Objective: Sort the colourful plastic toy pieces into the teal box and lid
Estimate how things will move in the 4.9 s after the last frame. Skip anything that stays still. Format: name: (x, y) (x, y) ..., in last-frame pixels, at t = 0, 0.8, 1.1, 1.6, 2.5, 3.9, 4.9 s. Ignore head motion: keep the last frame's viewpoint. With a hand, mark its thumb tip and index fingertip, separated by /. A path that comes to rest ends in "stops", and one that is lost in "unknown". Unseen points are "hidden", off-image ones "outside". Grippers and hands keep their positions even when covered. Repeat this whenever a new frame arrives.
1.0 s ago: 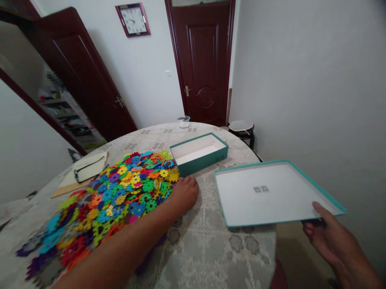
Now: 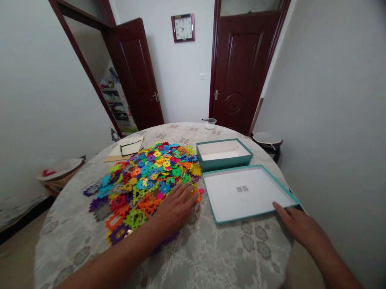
pile of colourful plastic toy pieces: (148, 185) (149, 192) (146, 185) (150, 178) (154, 179) (148, 180) (149, 179)
small pink plastic piece: (201, 191) (195, 197) (195, 197) hidden hidden hidden hidden
left hand: (190, 207)/(199, 197) (127, 273)/(129, 227) (139, 246)/(137, 215) (153, 211)/(148, 200) (163, 172)/(163, 168) (183, 177)/(182, 169) (153, 241)/(153, 205)
right hand: (279, 208)/(283, 211) (168, 253)/(168, 222) (156, 234)/(158, 208) (160, 213)/(165, 198) (167, 211)/(167, 196) (169, 212)/(168, 197) (167, 200)/(169, 189)

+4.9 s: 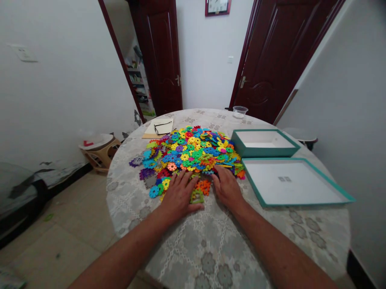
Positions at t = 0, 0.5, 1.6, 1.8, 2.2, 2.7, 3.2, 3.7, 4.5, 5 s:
stack of yellow square toy pieces: hidden hidden hidden hidden hidden hidden hidden (196, 178) (202, 182) (201, 195)
left hand: (202, 209)/(199, 178) (208, 173)/(204, 161) (185, 201)/(177, 175) (194, 194)/(188, 168) (205, 184)/(199, 162) (201, 178)/(204, 167) (197, 175)/(205, 169) (194, 174)/(199, 166) (200, 175)/(201, 172) (198, 192)/(200, 188)
right hand: (214, 177)/(213, 167) (219, 182)/(217, 170) (216, 183)/(221, 169) (215, 183)/(216, 169) (223, 177)/(222, 164) (226, 173)/(222, 169) (231, 171)/(230, 168) (237, 171)/(234, 169) (216, 186)/(210, 183) (210, 196)/(205, 195)

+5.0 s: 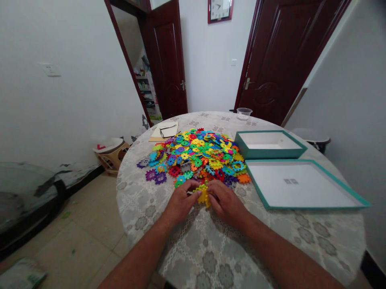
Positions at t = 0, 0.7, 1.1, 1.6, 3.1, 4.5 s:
left hand: (200, 192)/(202, 188) (197, 200)/(204, 189) (204, 208)/(206, 190) (201, 208)/(206, 189) (194, 199)/(197, 183) (194, 200)/(201, 191)
right hand: (212, 196)/(206, 194) (207, 197)/(203, 190) (207, 197)/(200, 190) (207, 199)/(200, 190) (237, 172)/(233, 168) (232, 183)/(233, 186)

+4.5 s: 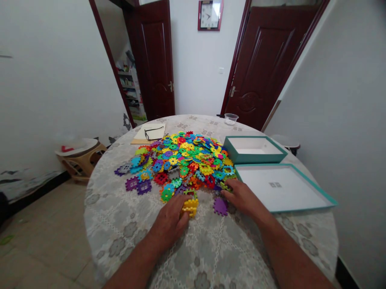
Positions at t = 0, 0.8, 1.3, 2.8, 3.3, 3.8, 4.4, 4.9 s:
stack of yellow square toy pieces: (191, 207) (191, 207) (191, 207) (187, 206) (192, 206) (193, 209) (200, 206) (199, 207)
olive green square toy piece: (224, 186) (220, 192) (208, 198) hidden hidden hidden hidden hidden
right hand: (224, 190)/(225, 193) (219, 195)/(219, 199) (210, 204)/(207, 193) (222, 143)/(219, 141) (200, 213)/(195, 205) (201, 213)/(194, 208) (208, 207)/(203, 204) (207, 209)/(199, 202)

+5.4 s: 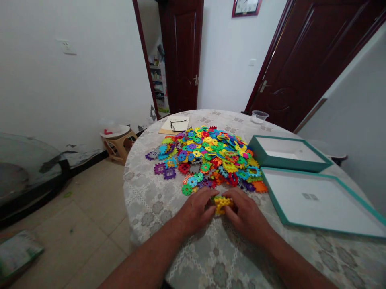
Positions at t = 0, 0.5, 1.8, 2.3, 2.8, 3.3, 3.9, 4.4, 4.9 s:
stack of yellow square toy pieces: (222, 203) (222, 200) (266, 146) hidden hidden hidden hidden hidden hidden
orange square toy piece: hidden hidden hidden hidden hidden hidden (203, 186) (190, 178) (183, 173)
yellow round gear piece: hidden hidden hidden hidden hidden hidden (210, 194) (212, 199) (210, 202)
blue round gear piece: hidden hidden hidden hidden hidden hidden (221, 202) (218, 210) (218, 212)
right hand: (228, 206)/(222, 201) (227, 207)/(221, 197) (261, 144)/(264, 147) (253, 147)/(255, 149) (265, 136)/(263, 139) (231, 191)/(225, 185) (216, 199)/(212, 187) (218, 199)/(215, 200) (216, 196)/(214, 201)

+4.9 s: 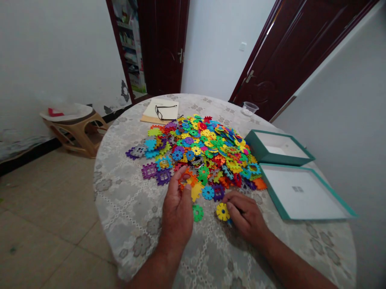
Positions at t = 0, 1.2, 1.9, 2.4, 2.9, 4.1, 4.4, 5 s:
orange square toy piece: (188, 180) (203, 191) (233, 195) (234, 196) (238, 199) (255, 185) (251, 192) (249, 191)
dark purple square toy piece: (218, 192) (243, 196) (243, 205) (242, 203) (243, 207) (261, 191) hidden hidden
yellow round gear piece: (223, 212) (233, 206) (246, 220) stops
left hand: (187, 185)/(185, 169) (204, 191)/(202, 178) (236, 201)/(234, 184) (238, 195)/(232, 184) (235, 198)/(233, 188) (239, 179)/(231, 173) (236, 189)/(231, 181) (230, 188)/(227, 172)
right hand: (229, 204)/(226, 211) (238, 196)/(240, 198) (240, 205)/(234, 194) (238, 204)/(233, 194) (237, 208)/(232, 199) (257, 189)/(255, 188) (254, 198)/(250, 196) (255, 199)/(251, 194)

